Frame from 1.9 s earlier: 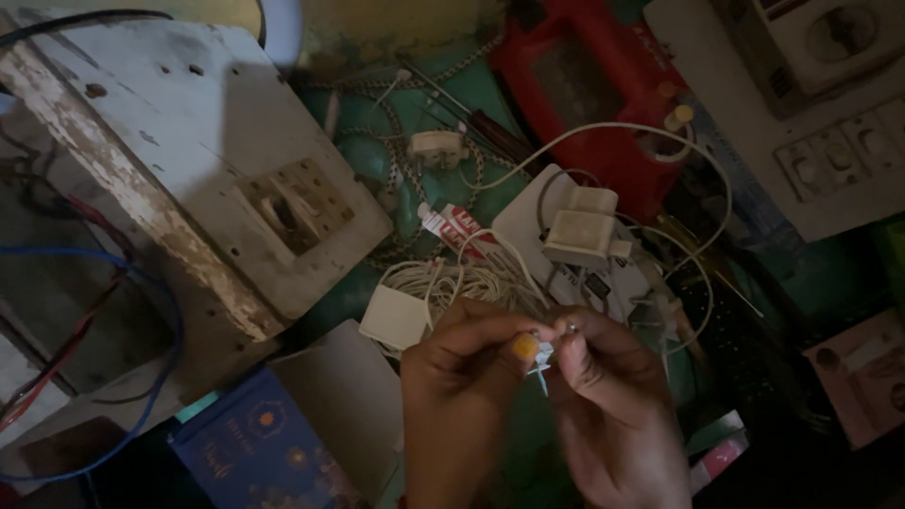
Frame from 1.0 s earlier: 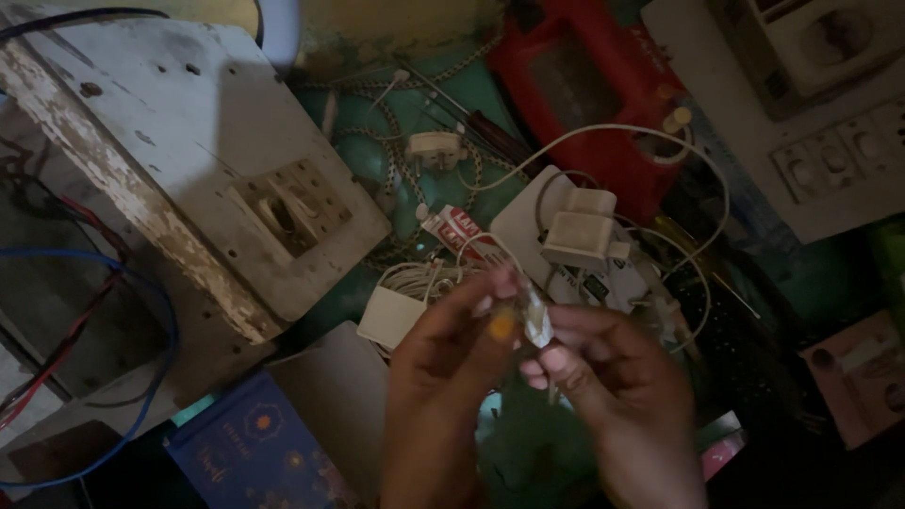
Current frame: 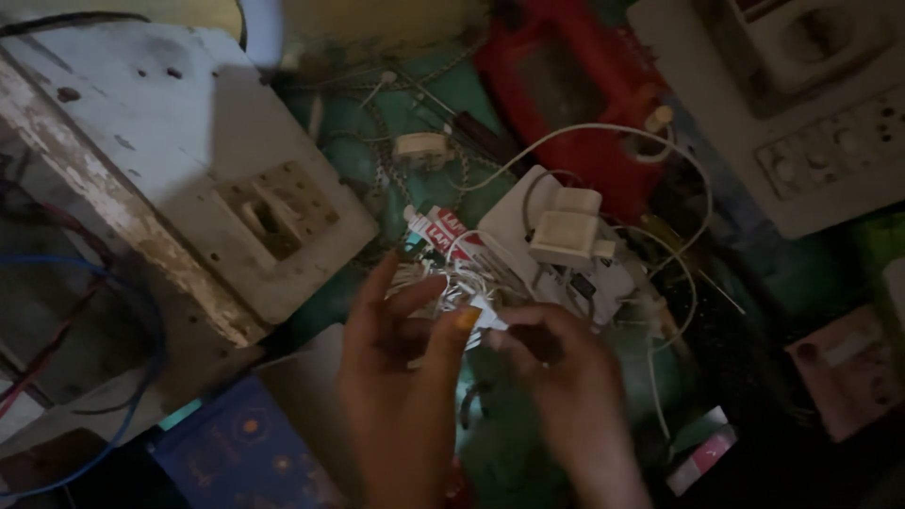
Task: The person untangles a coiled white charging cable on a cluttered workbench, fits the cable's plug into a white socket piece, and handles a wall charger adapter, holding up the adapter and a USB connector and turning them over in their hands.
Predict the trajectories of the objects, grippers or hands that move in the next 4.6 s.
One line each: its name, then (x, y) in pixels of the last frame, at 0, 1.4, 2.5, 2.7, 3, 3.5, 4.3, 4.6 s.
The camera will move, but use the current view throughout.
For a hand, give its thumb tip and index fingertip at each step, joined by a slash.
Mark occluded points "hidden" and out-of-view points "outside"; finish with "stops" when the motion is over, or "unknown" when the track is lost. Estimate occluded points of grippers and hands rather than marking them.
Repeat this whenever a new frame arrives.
coiled white cable with square adapter: (438, 290) (440, 317) (388, 288) (381, 286) (402, 293) (395, 305) (423, 324) (444, 324)
blue and red soldering iron package: (707, 163) (707, 163) (747, 116) (773, 121) (810, 153) (761, 147) (769, 154) (812, 155)
left hand: (469, 311)/(394, 254) (364, 308)/(381, 289) (383, 262)/(387, 280) (376, 260)/(381, 280) (391, 261)/(385, 286) (354, 272)/(360, 299) (345, 310)/(378, 295) (355, 308)/(385, 291)
right hand: (499, 341)/(508, 321) (745, 312)/(759, 284) (769, 211)/(801, 208) (825, 206)/(812, 215) outside/(873, 224) (846, 245)/(844, 247) (787, 265)/(779, 251) (741, 283)/(728, 275)

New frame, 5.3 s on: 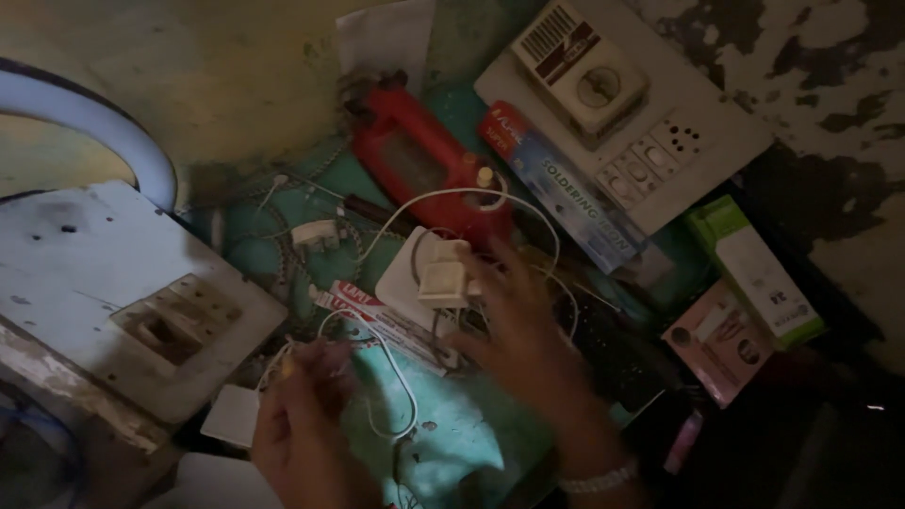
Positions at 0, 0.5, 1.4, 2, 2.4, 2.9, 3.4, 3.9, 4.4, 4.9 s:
coiled white cable with square adapter: (308, 375) (292, 393) stops
white USB wall charger: (445, 276) (500, 260) (661, 272) (606, 288) (600, 297) (655, 300) (579, 317) (576, 320) (570, 319) (557, 313)
dirty white USB cable: (438, 332) (415, 326) (412, 301) (371, 398) (319, 397) (307, 390) (295, 383) (283, 376) (339, 349) (418, 327)
white plug with cord: (537, 325) (537, 325) (537, 325) (493, 389) (458, 440) (454, 448) (449, 460) (449, 460) (449, 460) hidden
left hand: (287, 363)/(317, 349) (424, 354)/(384, 322) (395, 340)/(369, 328) (305, 440)/(293, 420) (264, 447)/(230, 425) unknown
right hand: (447, 340)/(465, 248) (481, 309)/(503, 258) (668, 301)/(669, 245) (581, 325)/(610, 245) (576, 340)/(602, 255) (639, 343)/(648, 252) (577, 359)/(559, 272) (573, 362)/(557, 273) (563, 363)/(548, 278) (535, 358)/(530, 285)

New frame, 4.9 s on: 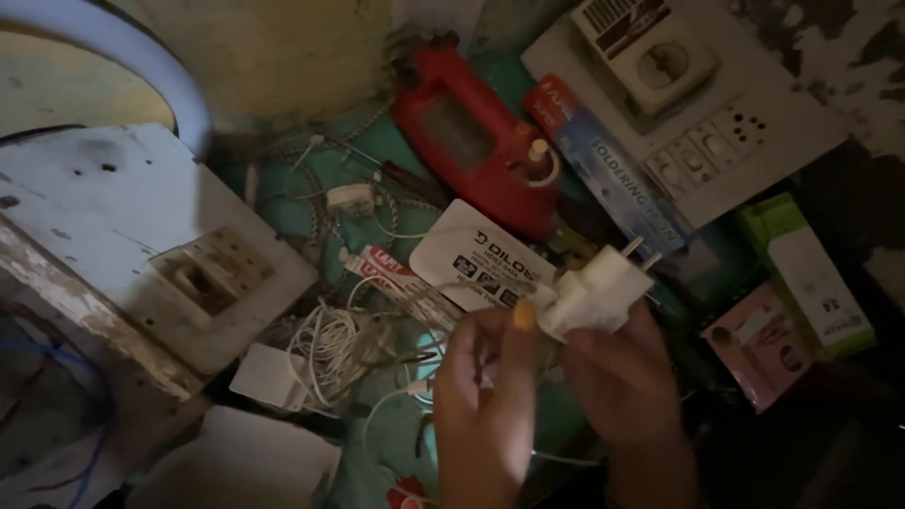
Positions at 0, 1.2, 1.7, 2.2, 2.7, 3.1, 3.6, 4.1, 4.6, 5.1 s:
white USB wall charger: (598, 294) (567, 304) (573, 314) (569, 326) (605, 338) (625, 336) (614, 340) (612, 333) (655, 345) (663, 338)
dirty white USB cable: (452, 297) (431, 304) (430, 307) (429, 328) (424, 318) (446, 311) (451, 312) (449, 299) (488, 327) (521, 324)
left hand: (517, 321)/(523, 316) (466, 311)/(489, 305) (509, 323)/(510, 304) (498, 343)/(496, 330) (464, 343)/(466, 315) (511, 324)/(527, 313) (510, 326)/(528, 316) (478, 318)/(511, 302) (524, 353)/(542, 332) (572, 373)/(580, 357)
right hand: (587, 334)/(583, 261) (580, 316)/(556, 280) (541, 344)/(555, 295) (542, 359)/(549, 308) (614, 348)/(588, 305) (644, 354)/(616, 301) (633, 356)/(604, 304) (633, 341)/(598, 281) (659, 323)/(608, 277) (691, 291)/(623, 282)

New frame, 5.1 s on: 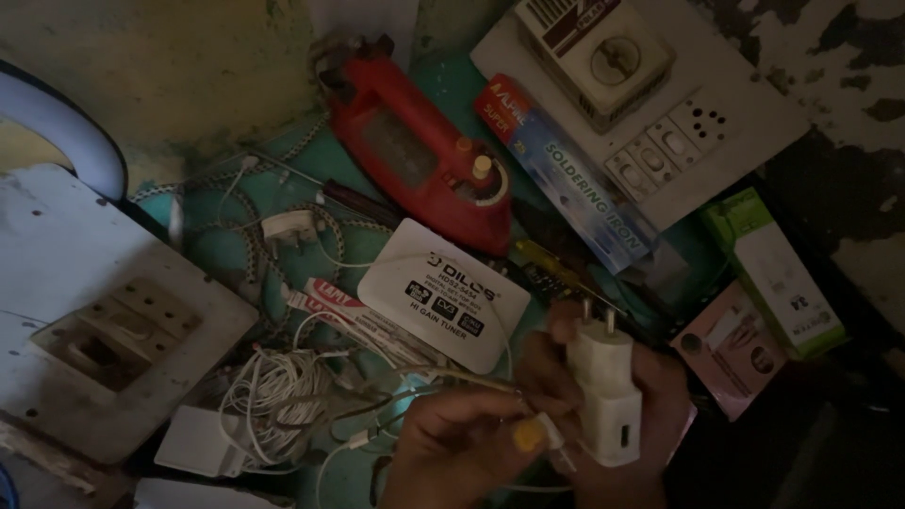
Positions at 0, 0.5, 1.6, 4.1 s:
white USB wall charger: (607, 393) (532, 331) (516, 355) (476, 313)
dirty white USB cable: (460, 376) (384, 354) (380, 379) (335, 345)
left hand: (515, 431)/(525, 410) (426, 372)/(441, 352) (458, 372)/(453, 368) outside
right hand: (634, 336)/(562, 329) (530, 376)/(584, 252) (524, 343)/(547, 271) outside

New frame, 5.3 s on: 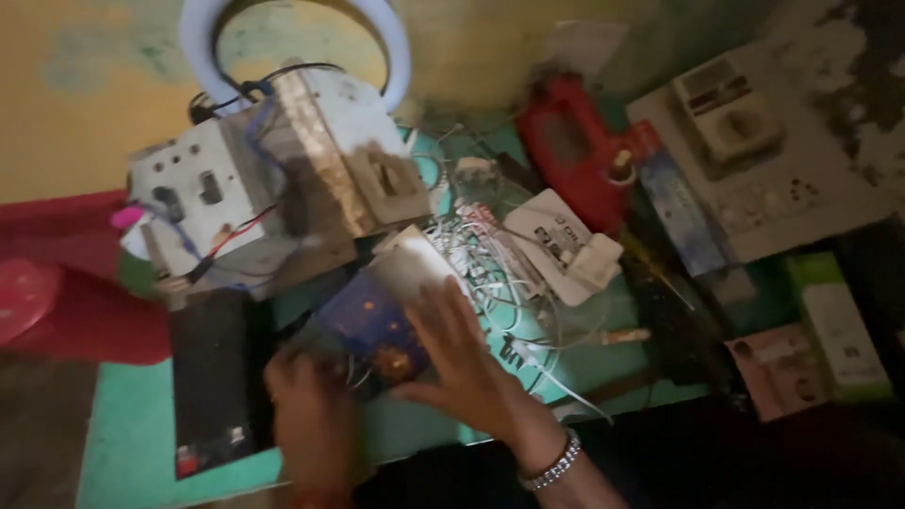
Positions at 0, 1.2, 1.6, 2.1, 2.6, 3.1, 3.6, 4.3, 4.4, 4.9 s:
black tape roll: hidden (566, 236) (568, 244) (579, 238) (602, 244) (614, 262) (610, 267) (609, 283) (612, 284) (683, 288)
left hand: (330, 377)/(320, 353) (550, 268)/(555, 245) (568, 271)/(570, 255) (577, 258)/(575, 238) (623, 250)/(617, 217) (598, 244)/(609, 266) (591, 242)/(604, 271) (603, 241)/(621, 277) (612, 241)/(632, 276) (556, 252)/(548, 235)
right hand: (404, 389)/(413, 301) (586, 287)/(605, 250) (588, 277)/(596, 264) (599, 267)/(606, 254) (634, 279)/(635, 264) (643, 284)/(647, 269) (620, 298)/(614, 269) (634, 294)/(625, 275) (640, 292)/(646, 264) (730, 280)/(729, 274)

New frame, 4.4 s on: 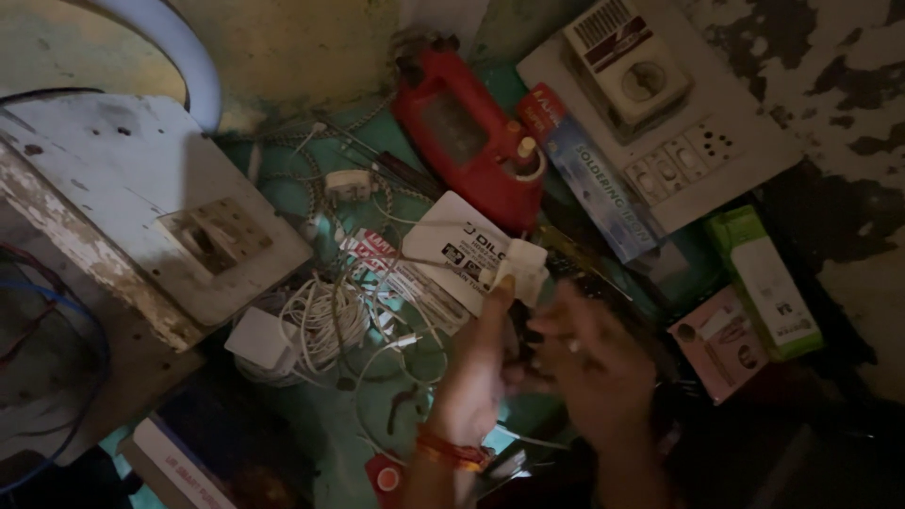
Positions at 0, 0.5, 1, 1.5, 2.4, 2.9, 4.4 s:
dirty white USB cable: (399, 259) (399, 259) (415, 271) (463, 299) (477, 306) (479, 310) (486, 308)
black tape roll: (518, 332) (599, 326) (552, 375) (521, 362) (505, 341) (503, 339) (511, 329)
left hand: (505, 281)/(539, 309) (444, 302)/(430, 279) (452, 295)/(455, 270) (465, 294)/(472, 280) (472, 302)/(480, 288) (474, 305)/(486, 292) (497, 296)/(474, 267)
right hand: (552, 336)/(551, 300) (649, 308)/(647, 301) (554, 330)/(528, 308) (531, 323)/(517, 318) (513, 309)/(517, 306) (509, 305)/(513, 298) (525, 313)/(526, 319)

